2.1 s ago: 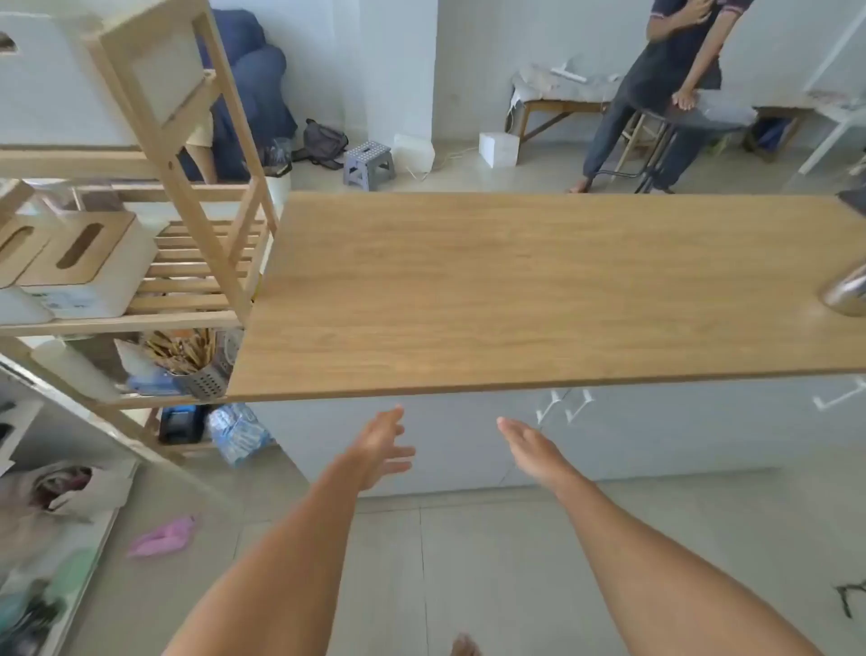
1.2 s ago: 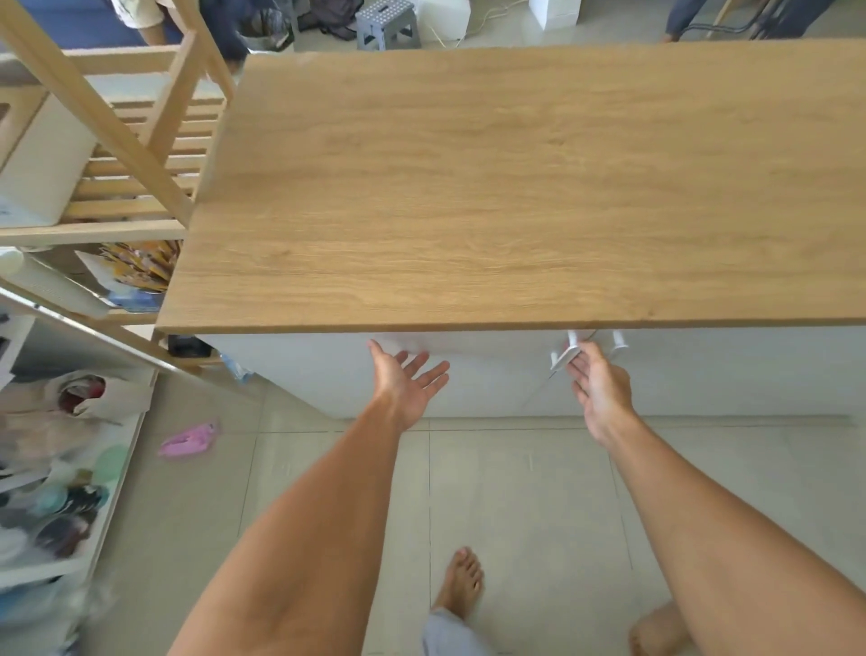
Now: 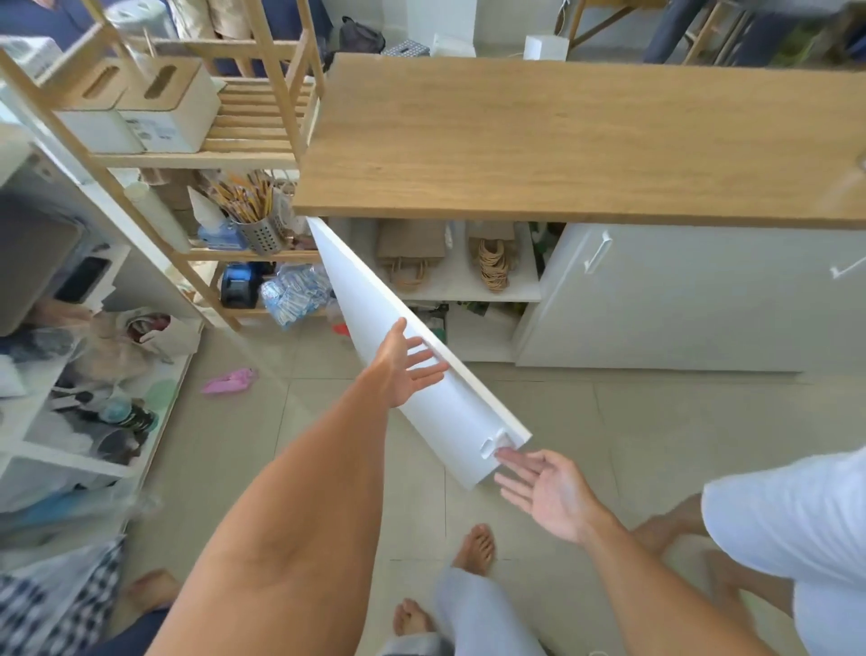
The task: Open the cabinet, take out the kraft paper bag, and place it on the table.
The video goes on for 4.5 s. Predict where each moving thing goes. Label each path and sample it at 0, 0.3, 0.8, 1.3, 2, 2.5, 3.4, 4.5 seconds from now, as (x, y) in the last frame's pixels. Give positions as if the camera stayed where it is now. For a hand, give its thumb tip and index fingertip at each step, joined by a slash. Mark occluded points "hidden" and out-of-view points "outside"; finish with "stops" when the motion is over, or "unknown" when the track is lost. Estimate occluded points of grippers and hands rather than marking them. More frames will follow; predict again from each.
white cabinet door: (413, 376) (385, 378) (323, 346) stops
stack of small kraft paper bags: (491, 237) (491, 237) (491, 237) (491, 237) (496, 241) (488, 279) (565, 102) (560, 99)
small kraft bags in plastic wrap: (491, 250) (491, 250) (491, 250) (491, 250) (496, 255) (485, 303) (559, 137) (550, 136)
left hand: (410, 321)/(428, 344) (374, 345)/(386, 356) (430, 337)/(434, 342) (465, 264)/(458, 263) (484, 246)/(477, 258) (481, 301)/(471, 322) (552, 123)/(537, 157) (430, 191)/(422, 204)
right hand: (524, 462)/(495, 458) (492, 492)/(476, 502) (521, 429)/(522, 437) (518, 269)/(526, 280) (511, 246)/(509, 263) (513, 299)/(508, 316) (594, 130)/(591, 147) (550, 201)/(553, 212)

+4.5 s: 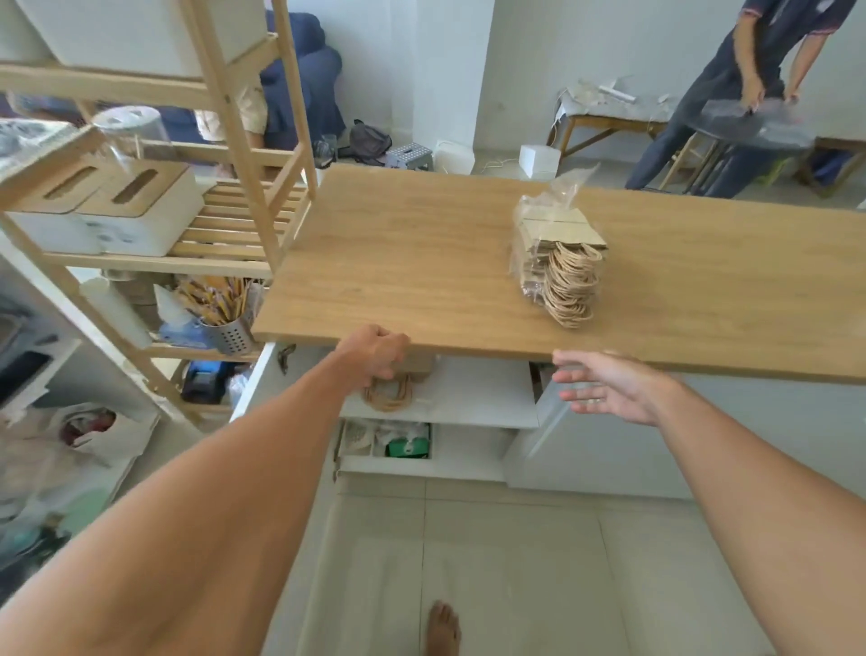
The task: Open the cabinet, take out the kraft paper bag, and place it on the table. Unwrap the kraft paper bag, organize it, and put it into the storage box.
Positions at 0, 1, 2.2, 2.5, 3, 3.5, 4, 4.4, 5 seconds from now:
stack of large kraft paper bags: (413, 365) (393, 356) (374, 439) (362, 356) (383, 258) (383, 240) (376, 229) stops
large kraft bags in plastic wrap: hidden (393, 372) (381, 477) (369, 409) (382, 297) (384, 266) (373, 252) stops
left hand: (409, 337)/(399, 349) (365, 358)/(350, 369) (307, 495)/(299, 494) (273, 432)/(274, 421) (321, 296)/(314, 300) (330, 254)/(321, 255) (343, 193)/(342, 204) (403, 196)/(405, 214) (593, 176)/(594, 205)
right hand: (552, 358)/(555, 365) (423, 367)/(431, 375) (426, 492)/(430, 487) (426, 422)/(432, 416) (433, 298)/(435, 299) (422, 259)/(431, 264) (440, 211)/(442, 226) (484, 216)/(480, 238) (616, 203)/(615, 210)

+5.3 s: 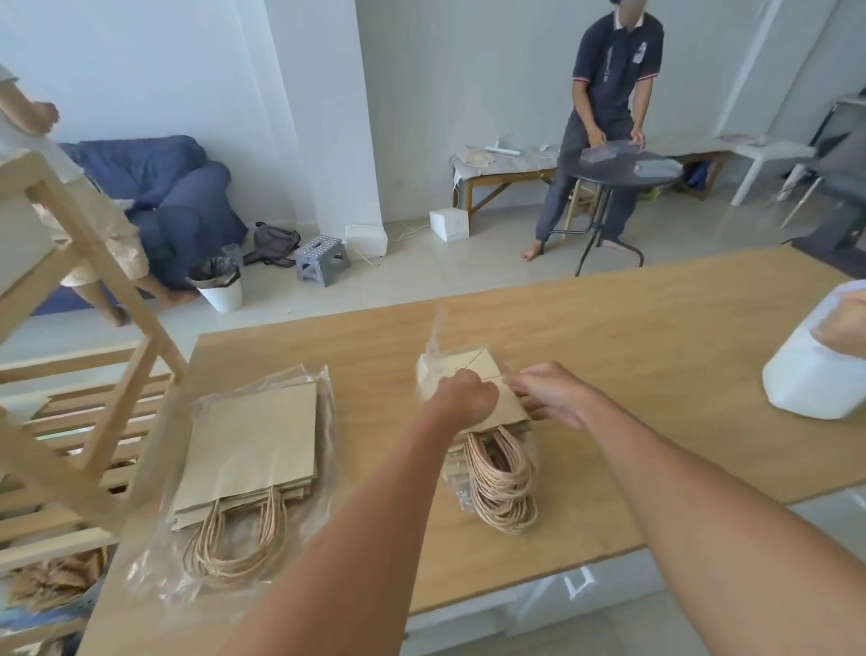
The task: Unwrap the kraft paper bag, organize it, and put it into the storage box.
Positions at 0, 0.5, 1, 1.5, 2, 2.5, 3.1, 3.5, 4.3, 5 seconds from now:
stack of small kraft paper bags: (480, 396) (473, 395) (490, 393) (475, 451) (352, 500) (387, 493) (357, 510) (358, 526) (366, 514) (366, 510)
left hand: (483, 386)/(469, 386) (443, 398)/(444, 406) (455, 407)/(447, 408) (355, 516)/(407, 459) (297, 504)/(314, 506) (410, 507)/(360, 443) (366, 511)/(336, 456) (356, 517)/(325, 471) stops
right hand: (502, 381)/(506, 387) (490, 386)/(496, 386) (505, 387)/(505, 399) (542, 434)/(501, 421) (369, 511)/(393, 464) (365, 455)/(408, 441) (344, 470)/(369, 434) (344, 483)/(367, 439) (365, 465)/(375, 424) (368, 460)/(370, 428)

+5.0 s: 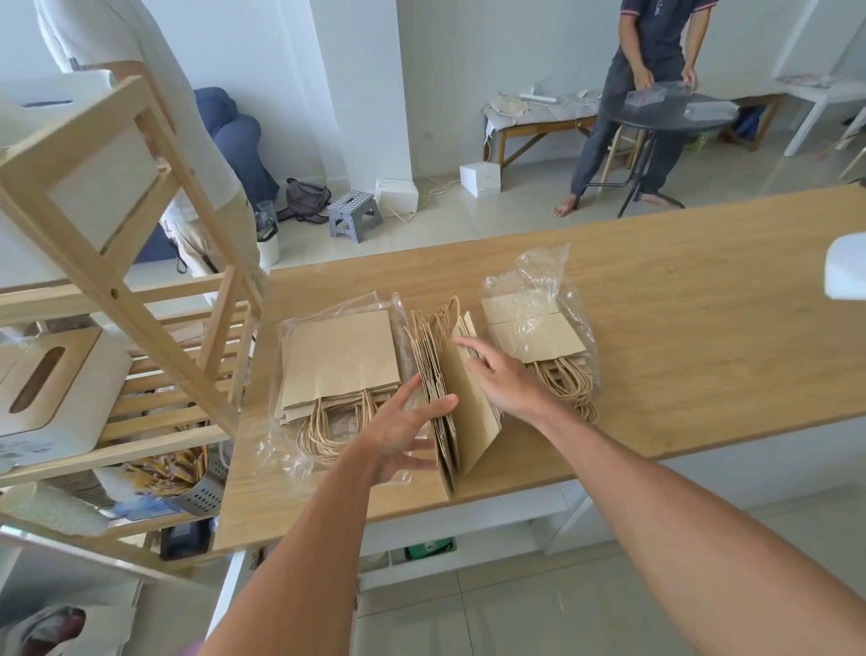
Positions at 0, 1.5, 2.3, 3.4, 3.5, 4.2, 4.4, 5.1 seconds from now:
stack of small kraft paper bags: (455, 406) (453, 399) (463, 391) (466, 380) (467, 379) (187, 279) (24, 117) outside
left hand: (460, 396)/(423, 370) (463, 395)/(424, 373) (454, 372)/(424, 363) (436, 385)/(438, 368) (432, 376)/(437, 367) (52, 278)/(103, 263) outside outside
right hand: (462, 357)/(457, 335) (435, 375)/(440, 338) (452, 362)/(483, 319) (491, 396)/(488, 382) (487, 388)/(486, 362) (262, 280)/(247, 255) (91, 110)/(65, 76) outside

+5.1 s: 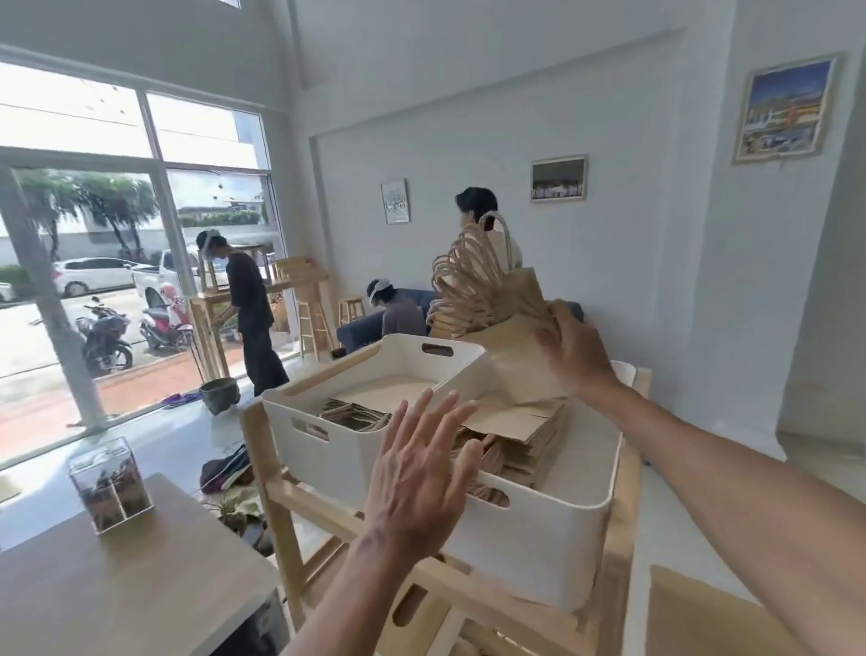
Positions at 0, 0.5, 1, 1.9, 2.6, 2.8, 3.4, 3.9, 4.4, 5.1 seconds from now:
stack of small kraft paper bags: (514, 345) (507, 388) (496, 392) (505, 398) (498, 378) stops
left hand: (472, 437)/(474, 402) (466, 442)/(443, 377) (465, 446)/(448, 378) (464, 442)/(459, 382) outside outside outside outside outside outside
right hand: (543, 332)/(541, 320) (540, 374)/(531, 371) (543, 407)/(528, 384) (523, 384)/(520, 427) outside outside outside outside outside unknown

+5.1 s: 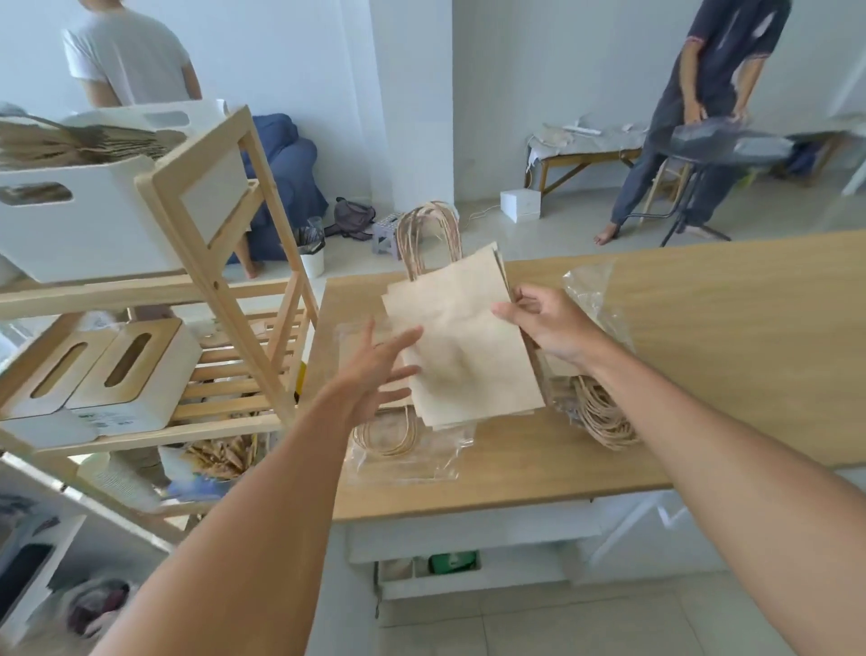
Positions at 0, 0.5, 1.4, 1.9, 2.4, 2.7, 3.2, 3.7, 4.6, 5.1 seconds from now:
stack of large kraft paper bags: (464, 341) (501, 381) (501, 376) (506, 379) (506, 331) (501, 369) (427, 363) outside outside outside
left hand: (425, 333)/(383, 316) (526, 369)/(487, 347) (500, 355)/(473, 340) (506, 344)/(483, 338) (459, 346)/(455, 345) (448, 376)/(447, 354) (388, 369)/(380, 340) outside outside outside
right hand: (490, 305)/(500, 317) (497, 339)/(496, 346) (500, 319)/(491, 307) (486, 328)/(495, 308) (549, 306)/(543, 289) (552, 372)/(555, 354) (495, 354)/(492, 331) (93, 86)/(45, 28) (29, 132)/outside (22, 151)/outside

